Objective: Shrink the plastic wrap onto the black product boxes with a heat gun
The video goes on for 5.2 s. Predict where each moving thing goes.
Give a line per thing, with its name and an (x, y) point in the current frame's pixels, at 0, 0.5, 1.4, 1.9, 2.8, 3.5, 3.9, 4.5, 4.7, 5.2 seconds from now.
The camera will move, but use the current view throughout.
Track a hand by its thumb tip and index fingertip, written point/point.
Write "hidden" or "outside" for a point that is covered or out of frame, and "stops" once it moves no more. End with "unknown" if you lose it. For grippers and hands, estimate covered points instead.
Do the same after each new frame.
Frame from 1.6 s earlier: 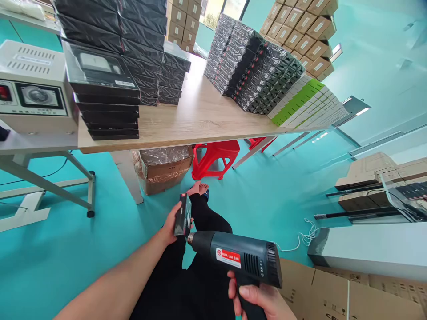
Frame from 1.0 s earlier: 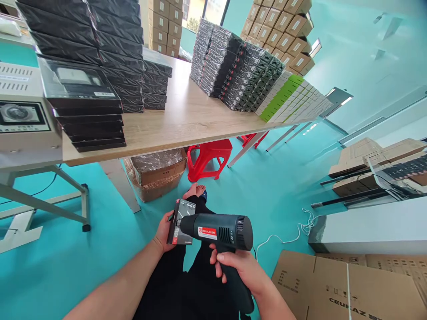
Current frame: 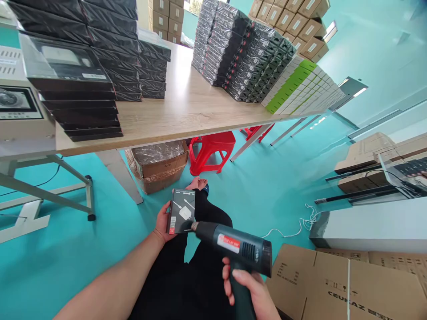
dark teal heat gun: (239, 249) (251, 232) (234, 224) (226, 237) (232, 223) (242, 220) (236, 237) (233, 235) (226, 235) (227, 234)
black product box in plastic wrap: (181, 212) (190, 220) (187, 220) (190, 220) (187, 219) (187, 219) (187, 217) (180, 210) (177, 209) (179, 212)
left hand: (174, 203)/(188, 204) (185, 207)/(195, 213) (184, 209)/(192, 213) (184, 209)/(192, 214) (184, 208)/(191, 213) (184, 208)/(191, 214) (182, 206)/(191, 210) (174, 202)/(184, 206) stops
right hand: (237, 269)/(228, 261) (250, 245)/(240, 239) (232, 240)/(225, 235) (225, 264)/(217, 258) (232, 239)/(225, 233) (241, 239)/(234, 234) (237, 261)/(229, 254) (227, 256)/(220, 248) (226, 256)/(219, 248) (217, 256)/(211, 248)

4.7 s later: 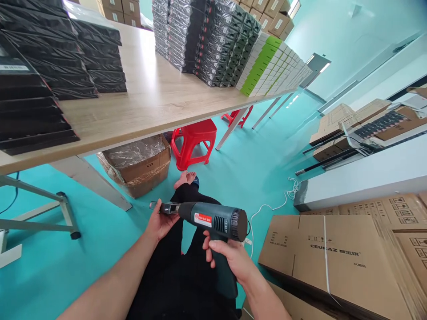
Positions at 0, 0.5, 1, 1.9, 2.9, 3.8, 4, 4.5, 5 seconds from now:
dark teal heat gun: (215, 222) (215, 221) (220, 223) (211, 219) (238, 226) (228, 241) (236, 234) (236, 215) (236, 209)
black product box in plastic wrap: (166, 208) (169, 210) (170, 209) (167, 209) (172, 207) (172, 211) (177, 212) (182, 219) (183, 220)
left hand: (164, 202)/(172, 204) (165, 203)/(171, 205) (163, 202)/(171, 205) (167, 203)/(171, 204) (167, 212)/(170, 204) (166, 213)/(169, 209) (169, 214)/(172, 210) (178, 216)/(179, 213) (177, 216)/(179, 213)
right hand: (217, 242)/(210, 236) (207, 243)/(201, 237) (219, 240)/(213, 235) (210, 241)/(203, 236) (235, 240)/(226, 235) (228, 259)/(220, 252) (232, 255)/(224, 249) (235, 233)/(225, 227) (231, 223)/(225, 220)

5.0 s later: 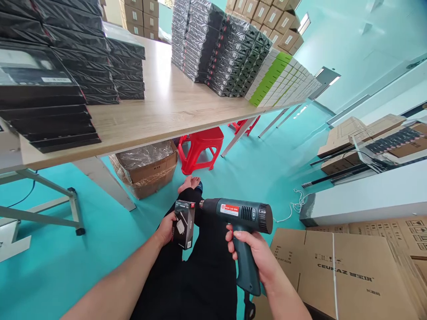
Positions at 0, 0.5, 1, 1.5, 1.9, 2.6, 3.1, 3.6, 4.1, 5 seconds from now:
dark teal heat gun: (239, 216) (226, 250) (229, 251) (243, 234) (238, 223) (208, 230) (207, 224) (226, 208) (217, 233) (210, 227)
black product box in plastic wrap: (184, 223) (180, 220) (179, 218) (172, 217) (173, 221) (175, 220) stops
left hand: (178, 219)/(180, 216) (176, 217)/(177, 214) (173, 215)/(176, 213) (166, 204)/(185, 207) (170, 204)/(188, 210) (173, 206)/(185, 208) stops
right hand: (234, 230)/(227, 226) (232, 274)/(224, 267) (231, 277)/(223, 270) (244, 249)/(234, 245) (240, 235)/(231, 231) (214, 254)/(205, 248) (213, 248)/(206, 242) (219, 223)/(214, 219) (219, 260)/(211, 254) (216, 251)/(210, 249)

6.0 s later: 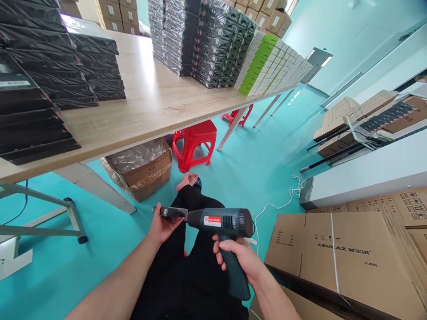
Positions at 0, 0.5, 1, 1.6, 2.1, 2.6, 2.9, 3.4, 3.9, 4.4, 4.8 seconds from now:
dark teal heat gun: (223, 224) (212, 220) (222, 222) (231, 221) (230, 234) (228, 235) (231, 229) (233, 213) (224, 238) (241, 221) (235, 224)
black product box in plastic wrap: (172, 212) (166, 209) (171, 209) (170, 209) (171, 211) (175, 215) (177, 217) (182, 222) (173, 212) (184, 211) (185, 212)
left hand: (162, 203)/(170, 208) (165, 203)/(170, 207) (160, 203)/(168, 206) (166, 213)/(168, 207) (165, 215)/(167, 209) unknown
right hand: (219, 242)/(212, 238) (212, 240)/(206, 235) (220, 238)/(214, 234) (229, 237)/(222, 232) (230, 256)/(221, 250) (229, 257)/(222, 250) (235, 250)/(225, 244) (233, 231)/(224, 225) (230, 258)/(222, 252) (241, 239)/(232, 234) (235, 242)/(229, 236)

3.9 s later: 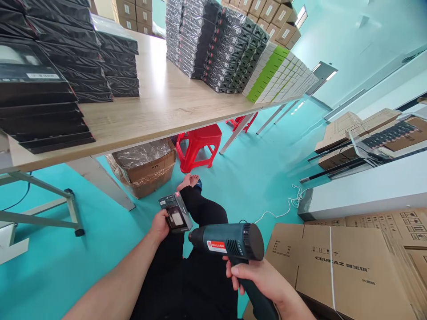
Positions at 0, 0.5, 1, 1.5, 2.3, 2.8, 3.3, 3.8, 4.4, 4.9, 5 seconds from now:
dark teal heat gun: (228, 244) (246, 228) (240, 230) (229, 242) (257, 232) (252, 230) (250, 227) (227, 229) (226, 224) (229, 230) (217, 230)
black product box in plastic wrap: (176, 212) (187, 213) (188, 214) (174, 217) (197, 210) (195, 215) (195, 214) (189, 213) (189, 212) (189, 215) (181, 214)
left hand: (172, 215)/(173, 209) (180, 218)/(183, 210) (179, 218)/(184, 211) (171, 213)/(175, 208) (189, 216)/(193, 207) (187, 218)/(194, 210) (187, 218)/(191, 210) (186, 219)/(192, 211) (183, 217)/(190, 209) stops
right hand: (234, 264)/(226, 257) (245, 246)/(237, 240) (240, 248)/(232, 242) (234, 271)/(223, 262) (255, 251)/(245, 244) (252, 248)/(243, 240) (249, 247)/(240, 242) (227, 252)/(220, 246) (225, 245)/(218, 240) (224, 249)/(217, 244) (222, 251)/(215, 243)

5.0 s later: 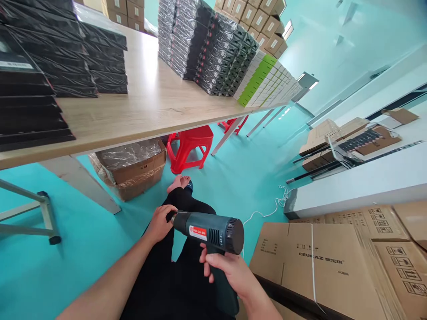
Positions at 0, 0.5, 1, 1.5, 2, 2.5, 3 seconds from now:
dark teal heat gun: (209, 233) (228, 223) (210, 231) (221, 216) (213, 245) (217, 216) (208, 235)
black product box in plastic wrap: (173, 218) (182, 214) (176, 215) (168, 220) (162, 217) (156, 227) (157, 225)
left hand: (174, 220)/(180, 212) (171, 220)/(177, 210) (173, 219)/(178, 211) (159, 214)/(161, 211) (151, 213)/(152, 208) (147, 203)/(166, 206) (150, 207)/(163, 207)
right hand: (214, 254)/(207, 246) (221, 240)/(216, 235) (211, 253)/(204, 246) (222, 237)/(213, 230) (214, 272)/(206, 265) (217, 231)/(211, 229) (216, 256)/(210, 254)

